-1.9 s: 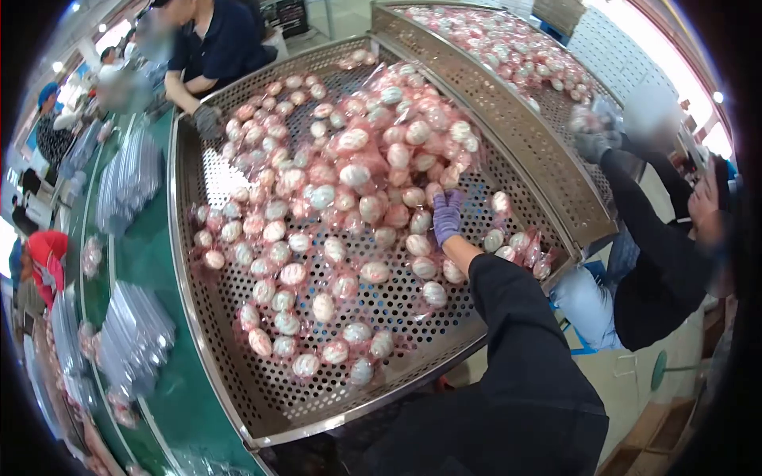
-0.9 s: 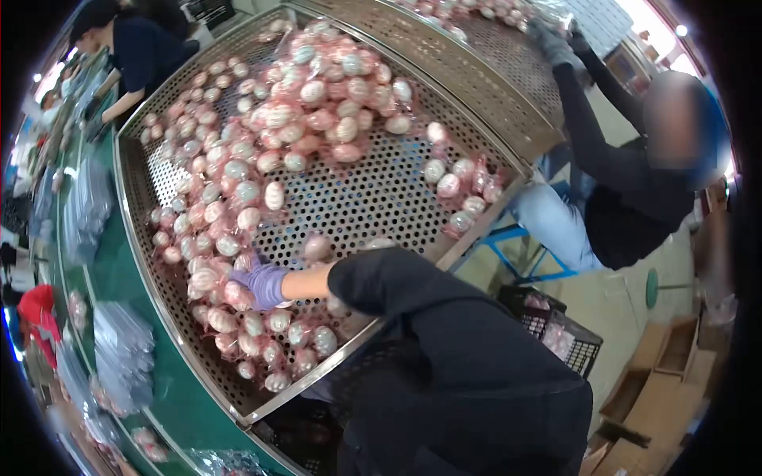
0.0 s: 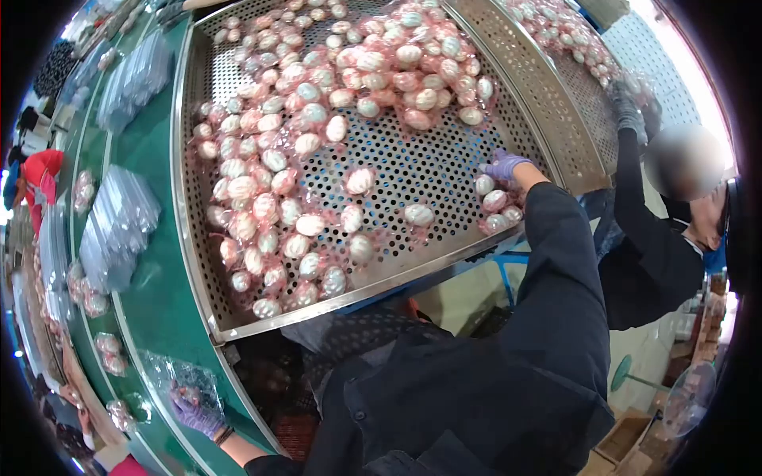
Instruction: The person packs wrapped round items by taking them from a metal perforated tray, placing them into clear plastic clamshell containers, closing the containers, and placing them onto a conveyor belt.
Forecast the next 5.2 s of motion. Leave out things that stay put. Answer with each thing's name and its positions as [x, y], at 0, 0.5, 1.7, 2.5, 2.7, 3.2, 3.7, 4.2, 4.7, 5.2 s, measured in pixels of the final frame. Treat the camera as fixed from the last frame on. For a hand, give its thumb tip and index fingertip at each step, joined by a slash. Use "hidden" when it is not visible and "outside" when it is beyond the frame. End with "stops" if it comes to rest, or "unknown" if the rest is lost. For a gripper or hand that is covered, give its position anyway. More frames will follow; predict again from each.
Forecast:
clear plastic clamshell container: [181, 383] [179, 384] [184, 379] [187, 390] [189, 391] [192, 406] [199, 403] [189, 391] [186, 399] [187, 409]
egg in red-printed wrapper: hidden hidden [344, 169] [194, 346] [177, 374] [194, 383] [196, 389] [183, 378] [183, 386] [182, 391]
egg in red-printed wrapper: hidden hidden hidden hidden hidden hidden hidden [377, 195] [315, 209] [178, 362]
left hand: [173, 392]/[169, 383] [192, 392]/[172, 381] [175, 390]/[175, 382] [184, 402]/[185, 392] [184, 400]/[187, 392] [197, 402]/[191, 397] [203, 388]/[187, 382] [185, 376]/[178, 370] [178, 395]/[177, 378] [178, 398]/[177, 382]
right hand: [478, 169]/[495, 161] [434, 149]/[443, 140] [341, 173]/[349, 155] [186, 330]/[180, 339] [165, 363]/[175, 372] [200, 381]/[188, 379] [213, 372]/[197, 368] [383, 186]/[380, 178] [332, 192]/[298, 202] [188, 373]/[168, 355]

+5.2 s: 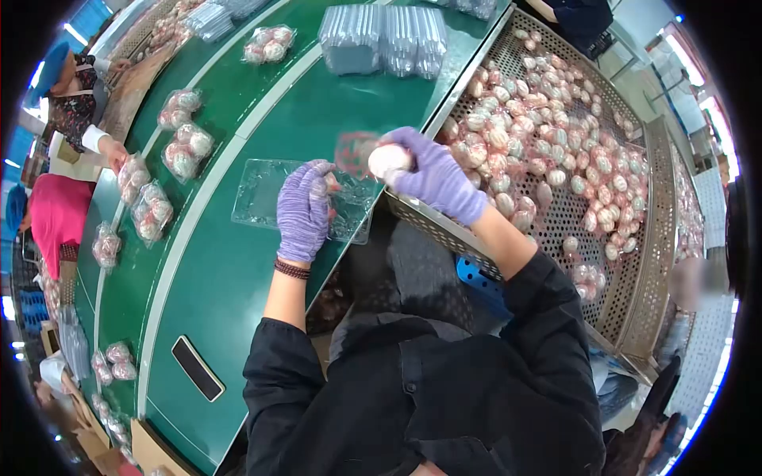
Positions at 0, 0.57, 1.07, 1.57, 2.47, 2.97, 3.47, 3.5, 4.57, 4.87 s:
clear plastic clamshell container: [304, 200] [299, 210] [290, 207] [292, 209] [292, 200] [302, 188] [308, 184] [308, 179] [323, 192] [327, 193]
egg in red-printed wrapper: [388, 161] [340, 169] [350, 170] [340, 167] [339, 156] [335, 160] hidden hidden hidden hidden
egg in red-printed wrapper: hidden hidden hidden [548, 179] [344, 190] [338, 186] hidden hidden hidden hidden
left hand: [322, 181]/[328, 171] [334, 177]/[333, 144] [337, 175]/[348, 160] [333, 171]/[336, 157] [336, 168]/[338, 153] [298, 160]/[272, 130] [307, 161]/[312, 137] [333, 164]/[334, 134] [340, 200]/[333, 142] [326, 209]/[332, 141]
right hand: [386, 177]/[385, 147] [341, 176]/[341, 157] [496, 153]/[495, 149] [546, 179]/[544, 177] [346, 206]/[353, 161] [335, 206]/[336, 145] [330, 206]/[331, 154] [330, 206]/[331, 157] [347, 178]/[353, 176] [347, 180]/[352, 171]

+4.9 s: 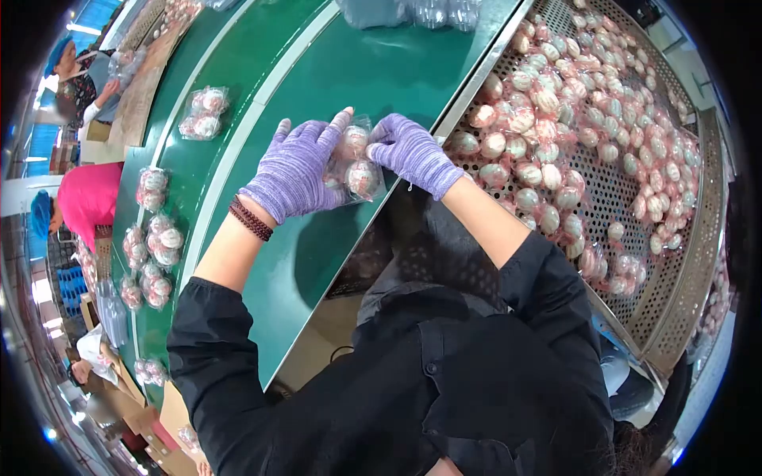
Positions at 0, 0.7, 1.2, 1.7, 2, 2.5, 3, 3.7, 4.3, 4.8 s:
clear plastic clamshell container: [354, 161] [293, 177] [298, 201] [305, 220] [226, 120] [196, 160] stops
filled clear clamshell container: [626, 274] [626, 274] [620, 276] [623, 270] [632, 188] [239, 76] [179, 180] stops
clear plastic clamshell container: hidden hidden hidden hidden hidden hidden hidden hidden [447, 1] [362, 102]
left hand: [344, 189]/[347, 112] [287, 182]/[283, 148] [282, 185]/[293, 181] [273, 223]/[295, 200] [206, 128]/[215, 129] [257, 152]/[211, 155] [263, 148]/[230, 143] [272, 143]/[251, 134] [279, 138]/[262, 129] [318, 126]/[335, 106]
right hand: [370, 152]/[377, 140] [601, 203]/[606, 198] [627, 278]/[621, 278] [633, 266]/[632, 257] [645, 190]/[627, 159] [237, 75]/[247, 74] [343, 28]/[344, 3] [414, 30]/outside [423, 47]/[422, 19] [333, 156]/[333, 132]

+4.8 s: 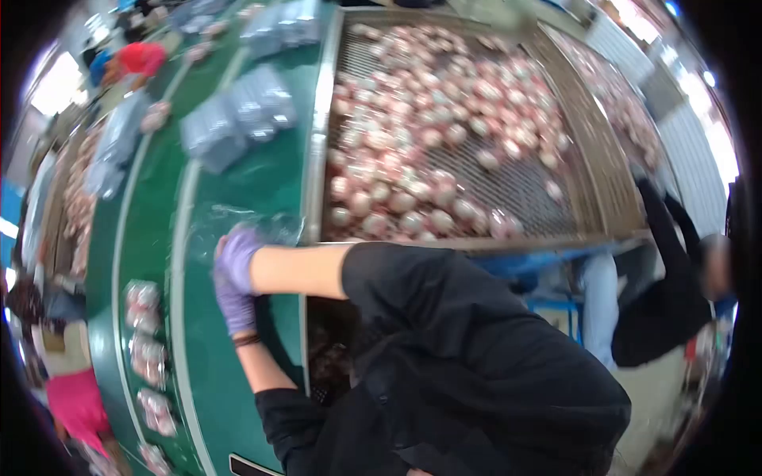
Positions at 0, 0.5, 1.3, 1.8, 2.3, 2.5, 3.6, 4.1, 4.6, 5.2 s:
clear plastic clamshell container: [244, 232] [247, 291] [258, 287] [255, 284] [256, 287] [252, 280] [240, 278] [240, 279] [234, 281] [232, 281]
egg in red-printed wrapper: hidden hidden [453, 168] [241, 296] [249, 309] [245, 305] [241, 297] [241, 293] [241, 292] hidden
egg in red-printed wrapper: hidden hidden hidden hidden hidden hidden [461, 214] [432, 186] [254, 238] [242, 275]
left hand: [223, 264]/[228, 245] [253, 309]/[232, 289] [264, 309]/[229, 287] [255, 305]/[225, 291] [237, 313]/[232, 297] [250, 298]/[236, 291] [238, 289]/[234, 282] [239, 286]/[233, 279] [226, 284]/[230, 274] [230, 281]/[222, 268]
right hand: [245, 281]/[237, 264] [415, 176]/[420, 173] [471, 161]/[441, 158] [248, 304]/[236, 286] [263, 319]/[251, 303] [275, 313]/[248, 282] [466, 221]/[454, 204] [449, 187]/[418, 180] [258, 247]/[244, 226] [245, 273]/[233, 265]

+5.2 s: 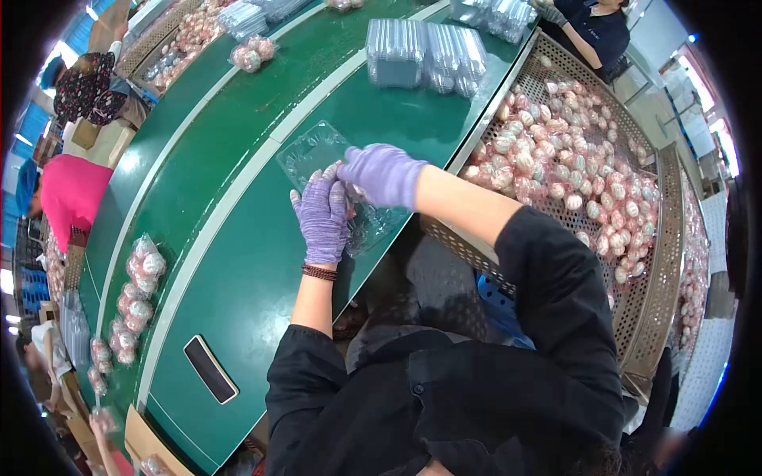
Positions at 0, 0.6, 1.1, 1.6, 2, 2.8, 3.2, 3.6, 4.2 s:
clear plastic clamshell container: [339, 188] [348, 186] [354, 199] [359, 197] [351, 188] [340, 188] [336, 193] [334, 189] [348, 192]
egg in red-printed wrapper: [354, 189] hidden hidden [365, 180] [357, 174] [356, 168] hidden hidden hidden
egg in red-printed wrapper: hidden hidden hidden hidden [564, 291] [410, 187] [368, 206] stops
left hand: [340, 186]/[337, 169] [347, 185]/[343, 173] [362, 183]/[364, 166] [367, 180]/[358, 155] [355, 169]/[351, 149] [354, 165]/[358, 157] [361, 178]/[360, 162] [355, 178]/[351, 157] [374, 180]/[356, 152]
right hand: [358, 190]/[351, 175] [370, 186]/[367, 178] [367, 186]/[355, 170] [540, 225]/[536, 218] [562, 307]/[565, 285] [414, 191]/[411, 175] [369, 227]/[372, 197] [371, 209]/[372, 185] [542, 254]/[545, 247]

